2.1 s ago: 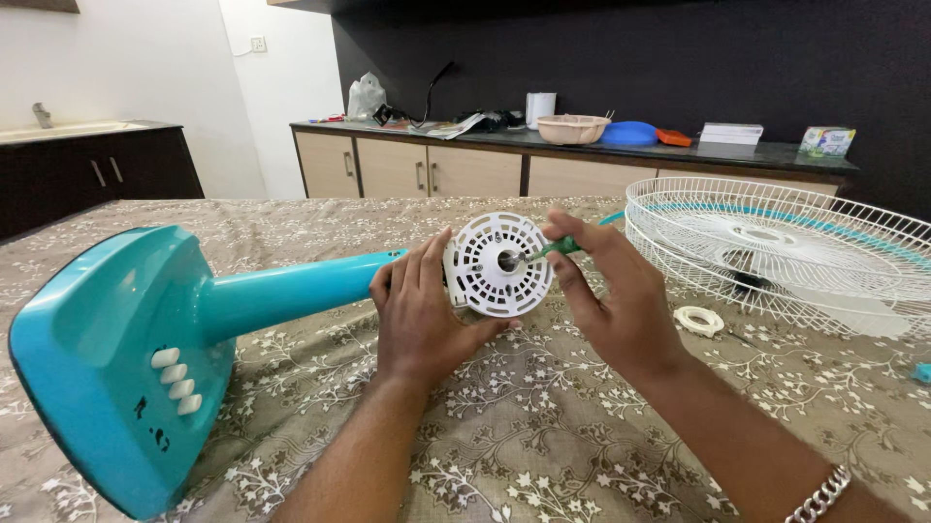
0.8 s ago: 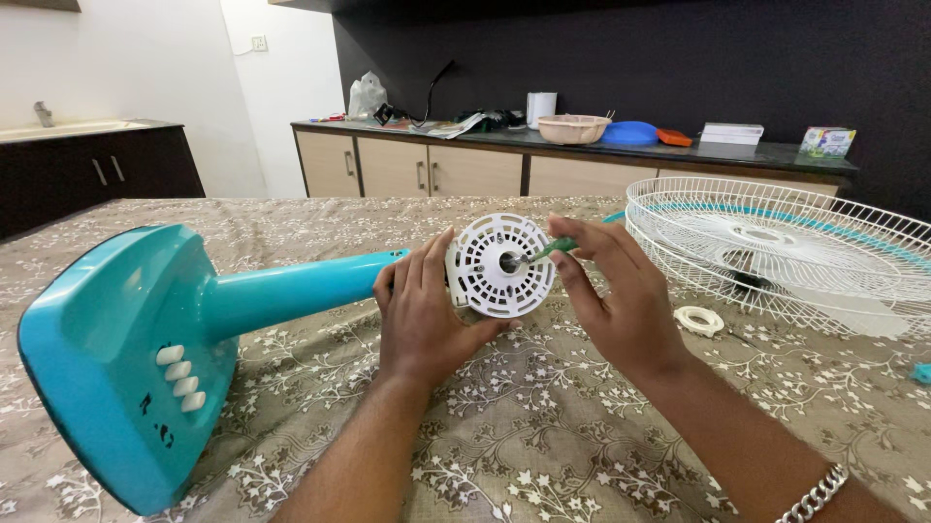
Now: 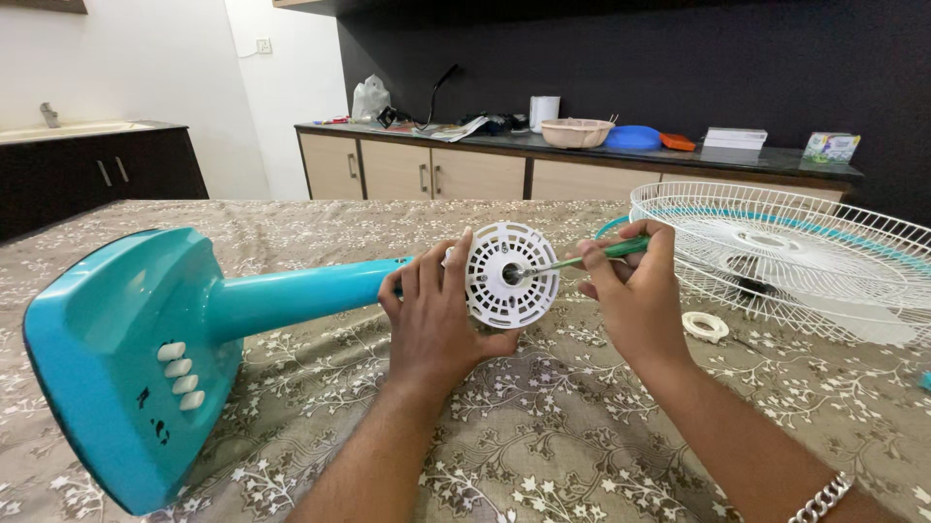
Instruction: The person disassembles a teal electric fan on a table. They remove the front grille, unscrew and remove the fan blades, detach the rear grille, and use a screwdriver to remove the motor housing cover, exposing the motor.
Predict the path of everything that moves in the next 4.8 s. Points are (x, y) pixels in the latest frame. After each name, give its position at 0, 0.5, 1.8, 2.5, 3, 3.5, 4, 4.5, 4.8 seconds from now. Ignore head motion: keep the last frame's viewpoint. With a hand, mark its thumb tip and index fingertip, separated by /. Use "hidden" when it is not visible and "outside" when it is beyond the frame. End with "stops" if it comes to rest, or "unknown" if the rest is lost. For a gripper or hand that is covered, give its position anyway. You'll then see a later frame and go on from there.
green-handled screwdriver: (589, 257) (591, 268) (551, 257) (552, 251) (551, 251) (546, 246) (540, 242) (543, 239) (546, 227)
right hand: (588, 247)/(617, 237) (585, 255)/(617, 256) (538, 261)/(568, 242) (534, 258)/(542, 244) (529, 258)/(548, 247) (523, 258)/(540, 240) (515, 255)/(533, 218) (517, 244)/(534, 224) (515, 234)/(528, 200)

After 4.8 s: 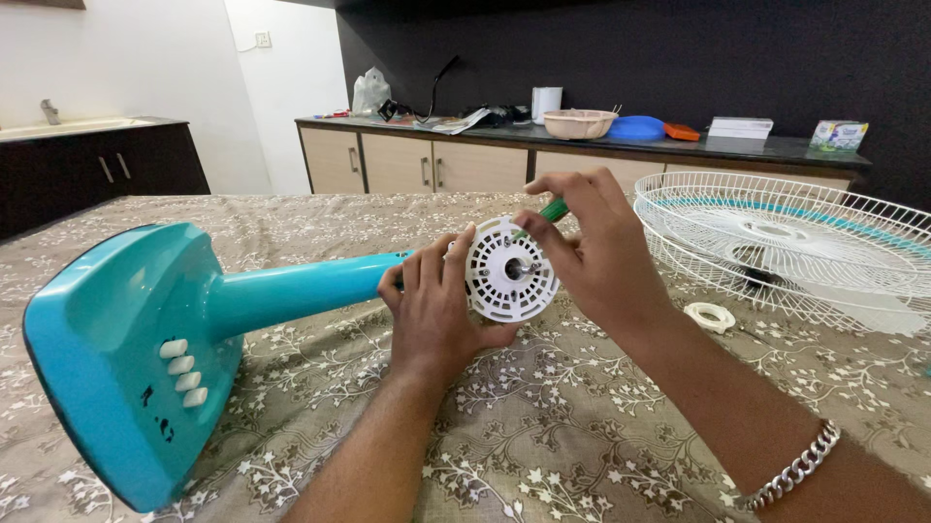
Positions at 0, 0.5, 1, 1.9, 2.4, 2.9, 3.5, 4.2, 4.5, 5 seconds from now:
green-handled screwdriver: (547, 215) (539, 217) (532, 216) (532, 222) (534, 218) (532, 227) (540, 225) (533, 231) (526, 229) (533, 236)
right hand: (515, 222)/(528, 188) (509, 233)/(514, 181) (514, 232)/(515, 207) (534, 228)/(522, 192) (532, 231)/(526, 195) (533, 232)/(519, 198) (543, 228)/(536, 199) (527, 239)/(518, 213) (519, 241)/(510, 199) (515, 243)/(514, 216)

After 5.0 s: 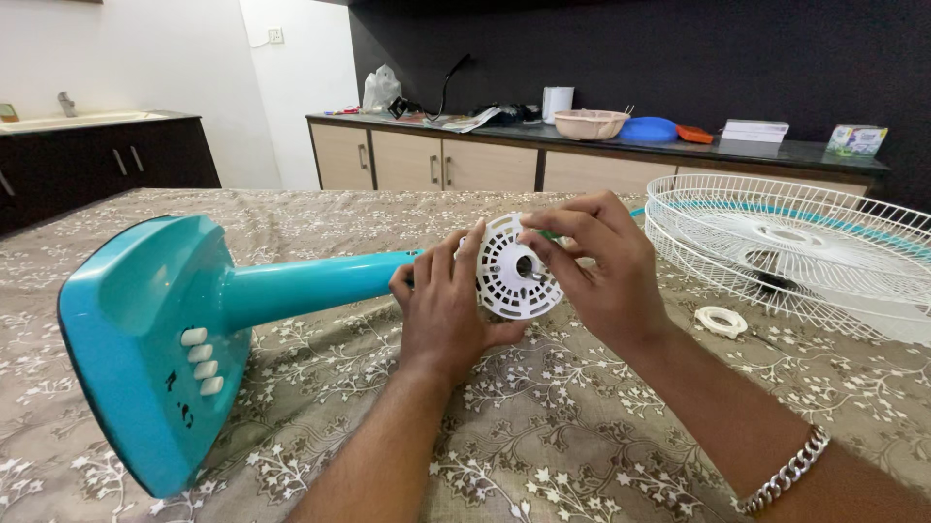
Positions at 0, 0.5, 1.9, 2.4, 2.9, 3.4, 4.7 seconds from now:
teal fan body with white motor: (268, 291) (268, 292) (272, 291) (270, 292) (286, 286) (286, 278) (286, 275)
green-handled screwdriver: (544, 234) (553, 222) (555, 224) (559, 215) (625, 225) (624, 234) (570, 263)
round white slotted motor cover: (519, 267) (521, 269) (524, 271) (523, 272) (526, 310) (527, 302) (539, 310)
left hand: (522, 342)/(477, 225) (524, 344)/(479, 227) (522, 341)/(485, 228) (522, 343)/(484, 228) (509, 360)/(502, 258) (510, 291)/(499, 259) (557, 329)/(524, 234)
right hand: (526, 241)/(525, 213) (539, 232)/(541, 204) (543, 228)/(547, 201) (555, 224)/(567, 177) (635, 182)/(623, 174) (655, 204)/(633, 210) (599, 176)/(582, 204)

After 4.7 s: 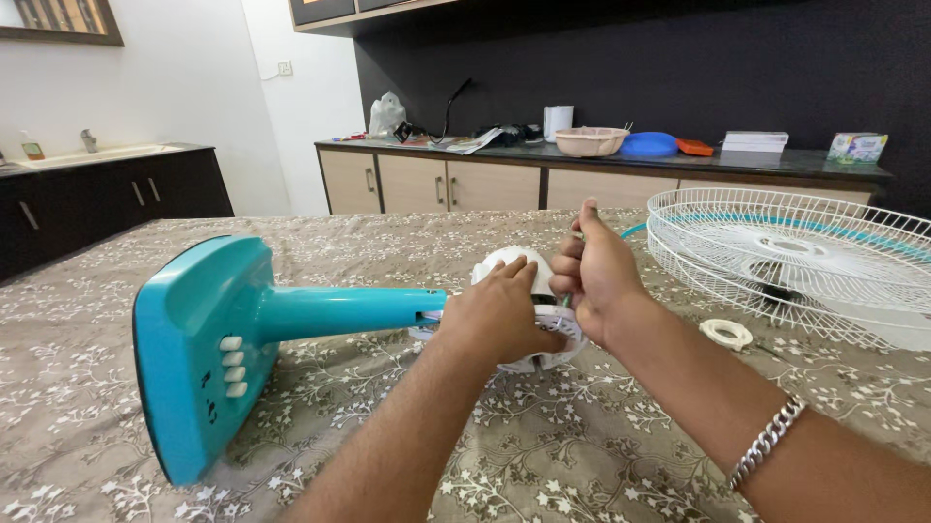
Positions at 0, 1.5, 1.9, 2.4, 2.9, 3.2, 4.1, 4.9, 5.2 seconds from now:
green-handled screwdriver: (569, 291) hidden hidden (644, 346) stops
round white slotted motor cover: (541, 337) (532, 332) (516, 294) (516, 300) (522, 306) (530, 326) (521, 352) (528, 353) (535, 362)
left hand: (560, 356)/(524, 264) (541, 311)/(526, 299) (524, 261)/(503, 258) (527, 267)/(502, 260) (523, 277)/(505, 269) (535, 293)/(515, 291) (523, 313)/(521, 321) (527, 382)/(532, 313) (532, 351)/(526, 339)
right hand: (592, 207)/(577, 233) (563, 336)/(573, 317) (548, 305)/(545, 309) (541, 304)/(521, 329) (548, 304)/(526, 323) (564, 310)/(534, 323) (556, 350)/(542, 351) (550, 346)/(541, 349) (561, 346)/(548, 348)

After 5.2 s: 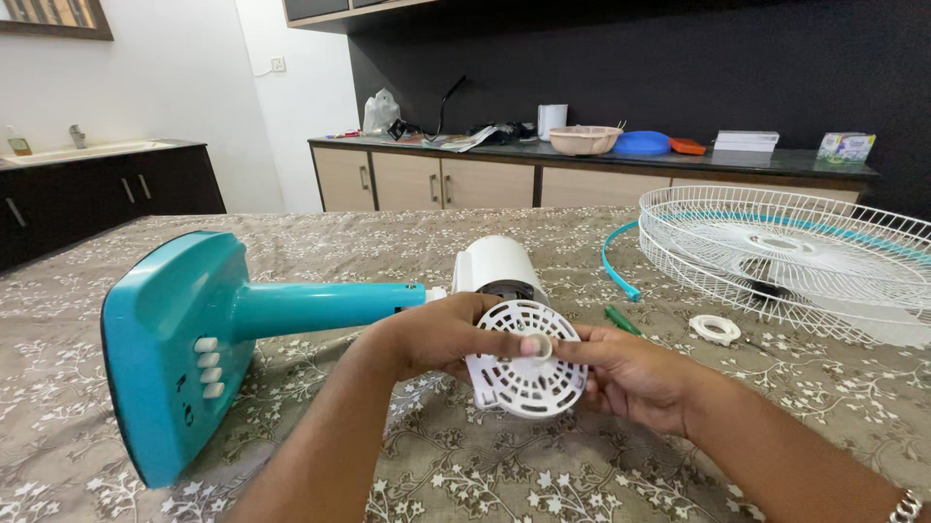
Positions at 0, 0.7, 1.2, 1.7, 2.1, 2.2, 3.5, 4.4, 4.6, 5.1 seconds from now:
round white slotted motor cover: (528, 357) (545, 291) (549, 307) (534, 299) (547, 305) (552, 305) (523, 288) (545, 290) (550, 285) (562, 295)
left hand: (525, 346)/(520, 334) (513, 301)/(516, 290) (528, 311)/(514, 290) (506, 306)/(498, 286) (522, 312)/(511, 291) (526, 315)/(514, 295) (503, 304)/(489, 294) (527, 312)/(515, 298) (534, 316)/(520, 299) (547, 327)/(535, 308)
right hand: (554, 340)/(541, 343) (574, 285)/(561, 294) (599, 302)/(565, 301) (574, 301)/(549, 311) (589, 297)/(542, 303) (599, 300)/(544, 307) (547, 445)/(556, 440) (571, 306)/(579, 320) (550, 322)/(570, 302) (560, 332)/(564, 313)

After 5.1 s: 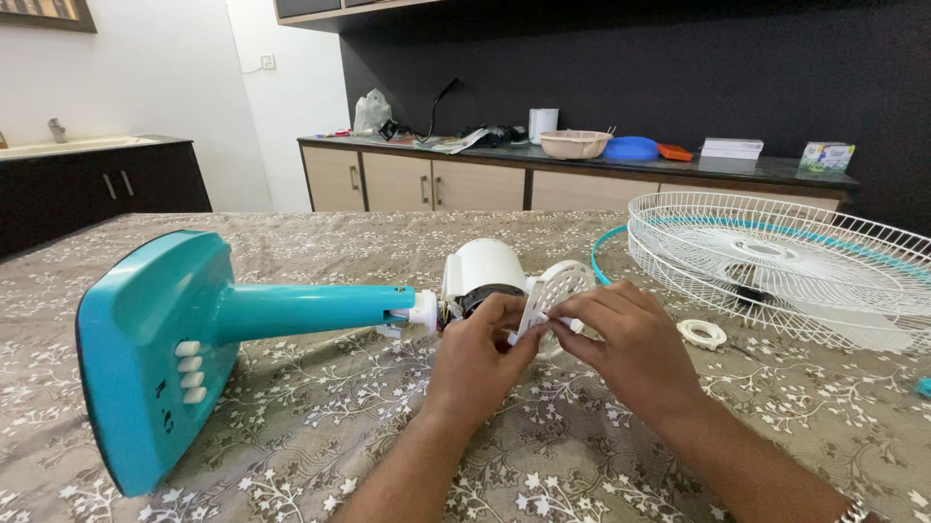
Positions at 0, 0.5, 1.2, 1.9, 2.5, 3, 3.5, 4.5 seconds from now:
round white slotted motor cover: (557, 298) (533, 295) (525, 289) (545, 330) (543, 344) (541, 358) (535, 355) (530, 343)
left hand: (541, 329)/(529, 310) (518, 319)/(498, 304) (505, 314)/(476, 295) (515, 314)/(518, 305) (523, 324)/(527, 313) (523, 329)/(529, 319) (519, 325)/(525, 316) (511, 319)/(514, 309)
right hand: (553, 335)/(558, 315) (609, 303)/(618, 293) (619, 294)/(623, 297) (569, 310)/(557, 289) (553, 326)/(541, 315) (550, 344)/(543, 321) (602, 292)/(605, 288) (600, 359)/(586, 345)

